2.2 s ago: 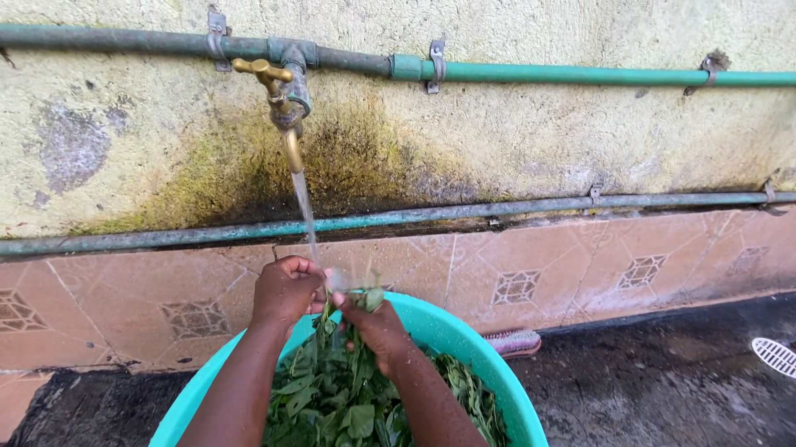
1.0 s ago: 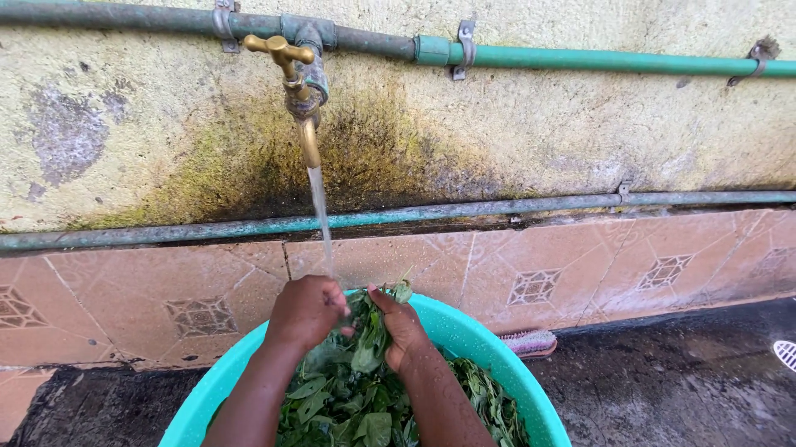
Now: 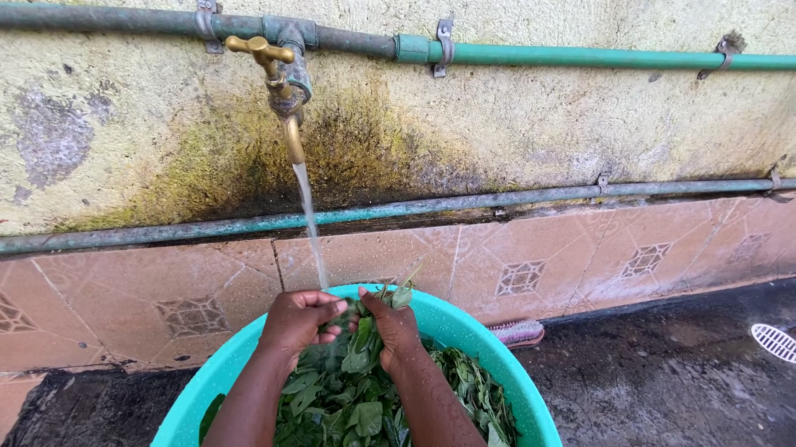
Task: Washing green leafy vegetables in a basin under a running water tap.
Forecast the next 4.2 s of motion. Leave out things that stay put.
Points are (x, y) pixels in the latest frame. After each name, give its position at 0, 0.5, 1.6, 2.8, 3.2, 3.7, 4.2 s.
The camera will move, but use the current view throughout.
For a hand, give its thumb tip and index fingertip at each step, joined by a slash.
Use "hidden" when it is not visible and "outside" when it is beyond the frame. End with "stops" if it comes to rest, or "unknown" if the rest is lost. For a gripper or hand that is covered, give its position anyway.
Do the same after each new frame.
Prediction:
bunch of green leafy stems: (369, 328) (361, 335) (369, 335) (351, 335) (295, 368) outside outside
left hand: (343, 307)/(345, 306) (332, 285)/(335, 309) (312, 282)/(324, 306) (324, 334)/(320, 335) (177, 370)/(182, 361) outside outside
right hand: (362, 293)/(367, 297) (345, 307)/(344, 308) (352, 307)/(347, 310) (328, 317)/(333, 332) (290, 324)/(283, 341) outside outside

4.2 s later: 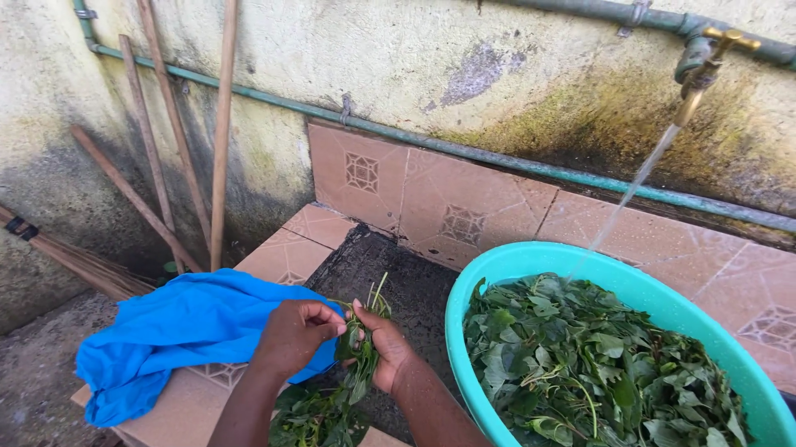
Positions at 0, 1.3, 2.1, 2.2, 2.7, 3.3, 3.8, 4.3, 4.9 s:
bunch of green leafy stems: (361, 341) (361, 375) (550, 275) (551, 276) (566, 256) (599, 294) (612, 296) (608, 290) (604, 274)
left hand: (341, 329)/(338, 328) (315, 384)/(311, 391) (566, 237)/(567, 235) (563, 234)/(565, 234) (596, 228)/(592, 236) (535, 322)/(549, 307) (553, 325)/(561, 316) (563, 239)/(546, 248) (581, 227)/(572, 236)
right hand: (358, 300)/(350, 316) (349, 332)/(351, 345) (548, 252)/(536, 247) (543, 252)/(535, 257) (543, 252)/(535, 244) (595, 263)/(592, 281) (607, 263)/(602, 280) (598, 255)/(591, 267) (583, 256)/(585, 256)

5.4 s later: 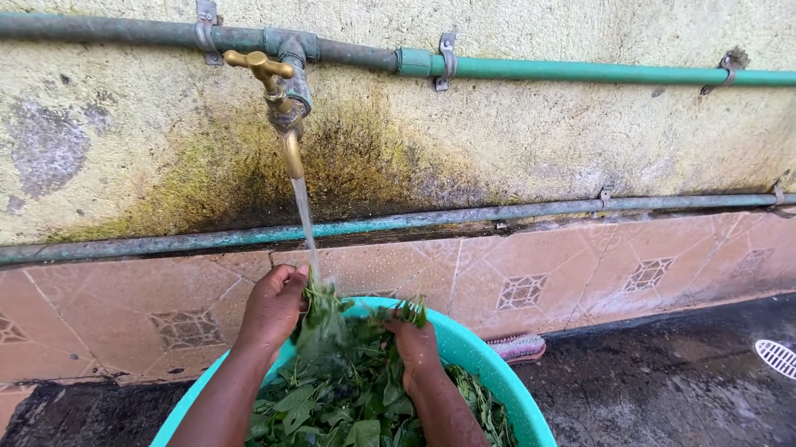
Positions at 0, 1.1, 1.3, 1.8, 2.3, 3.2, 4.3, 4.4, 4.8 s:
bunch of green leafy stems: (400, 323) (377, 326) (376, 327) (376, 327) (380, 331) (382, 334) (380, 332) (378, 333) (373, 327)
green leafy sprig: (321, 320) (333, 320) (328, 321) (332, 323) (335, 326) (337, 328) (330, 324) stops
left hand: (306, 270)/(311, 289) (333, 299)/(333, 292) (325, 295)/(330, 297) (334, 308)/(333, 291) (321, 302)/(329, 305) (317, 301)/(327, 305) (314, 294)/(320, 298) (335, 310)/(329, 304) (322, 302)/(321, 302)
right hand: (387, 322)/(390, 315) (358, 302)/(362, 309) (344, 309)/(355, 312) (344, 312)/(356, 310) (348, 317)/(360, 318) (354, 317)/(361, 321) (357, 318)/(367, 318) (348, 326)/(360, 321) (347, 303)/(349, 313)

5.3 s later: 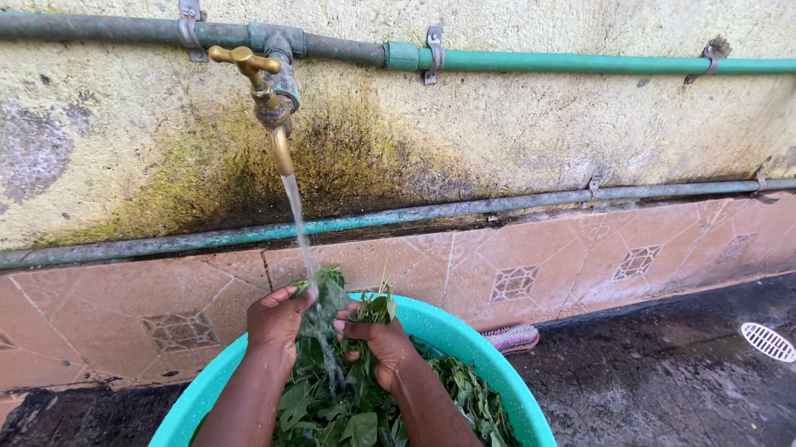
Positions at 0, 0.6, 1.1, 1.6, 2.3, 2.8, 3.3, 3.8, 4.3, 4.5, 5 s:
bunch of green leafy stems: (372, 323) (385, 325) (339, 312) (339, 285) (384, 320) (350, 337) (357, 339) (356, 343) (363, 374) (354, 392) (321, 436)
left hand: (312, 292)/(309, 288) (316, 301)/(306, 294) (331, 281)/(331, 283) (294, 258)/(294, 246) (283, 291)/(296, 287) (321, 277)/(329, 276) (304, 250)/(313, 248) (332, 300)/(337, 298) (328, 358)/(325, 343) (316, 375)/(322, 369) (278, 417)/(288, 415)
right hand: (339, 324)/(350, 310) (357, 310)/(357, 304) (336, 281)/(326, 287) (347, 239)/(342, 257) (381, 283)/(373, 290) (315, 337)/(321, 322) (337, 333)/(341, 315) (342, 312)/(340, 313) (348, 344)/(351, 335) (337, 371)/(339, 358) (293, 419)/(301, 404)

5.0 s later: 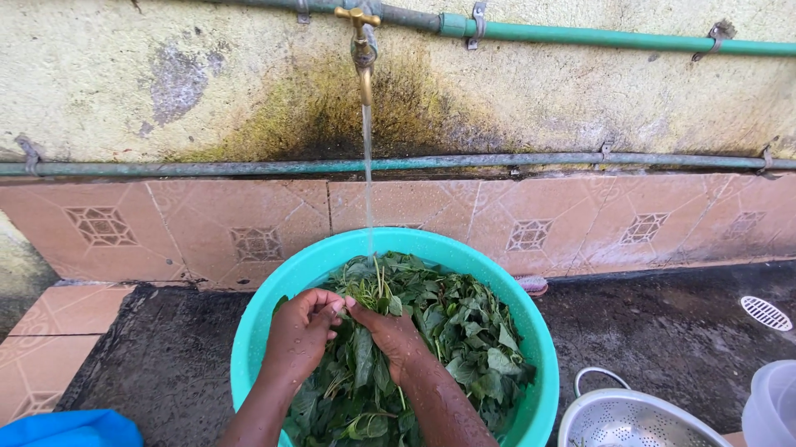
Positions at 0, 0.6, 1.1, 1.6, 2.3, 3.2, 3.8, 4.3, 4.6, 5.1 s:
bunch of green leafy stems: (368, 323) (352, 311) (280, 357) outside (379, 272) (405, 265) (406, 259) (411, 262) (412, 261) (428, 252)
left hand: (338, 303)/(343, 306) (325, 313)/(327, 315) (207, 341)/(204, 337) outside (322, 249)/(331, 234) (379, 231)/(384, 231) (379, 225)/(369, 216) (370, 227)/(374, 225) (367, 248)/(366, 220) (389, 225)/(387, 222)
right hand: (350, 303)/(352, 303) (332, 305)/(332, 307) (260, 315)/(263, 324) (135, 415)/(124, 433) (360, 257)/(357, 249) (397, 234)/(392, 243) (393, 236)/(392, 241) (399, 241)/(395, 246) (405, 235)/(400, 242) (426, 223)/(416, 225)

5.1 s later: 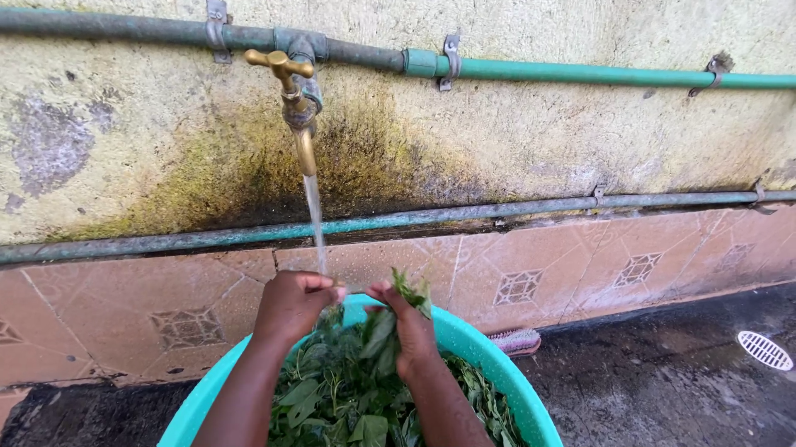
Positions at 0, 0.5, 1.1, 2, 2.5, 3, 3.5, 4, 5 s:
bunch of green leafy stems: (391, 320) (331, 323) (398, 313) (381, 293) (341, 301) (397, 323) (431, 339) (387, 365) (349, 312)
left hand: (342, 294)/(339, 288) (317, 279)/(324, 280) (333, 326)/(339, 328) (345, 287)/(352, 289) (296, 305)/(303, 306) (363, 438)/(362, 392) (308, 281)/(302, 283) (303, 351)/(299, 353) (324, 303)/(328, 316)
right hand: (387, 286)/(375, 287) (330, 284)/(313, 300) (385, 284)/(398, 284) (369, 266)/(351, 262) (340, 266)/(324, 280) (396, 285)/(395, 299) (424, 300)/(419, 318) (370, 339)/(365, 343) (341, 268)/(324, 285)

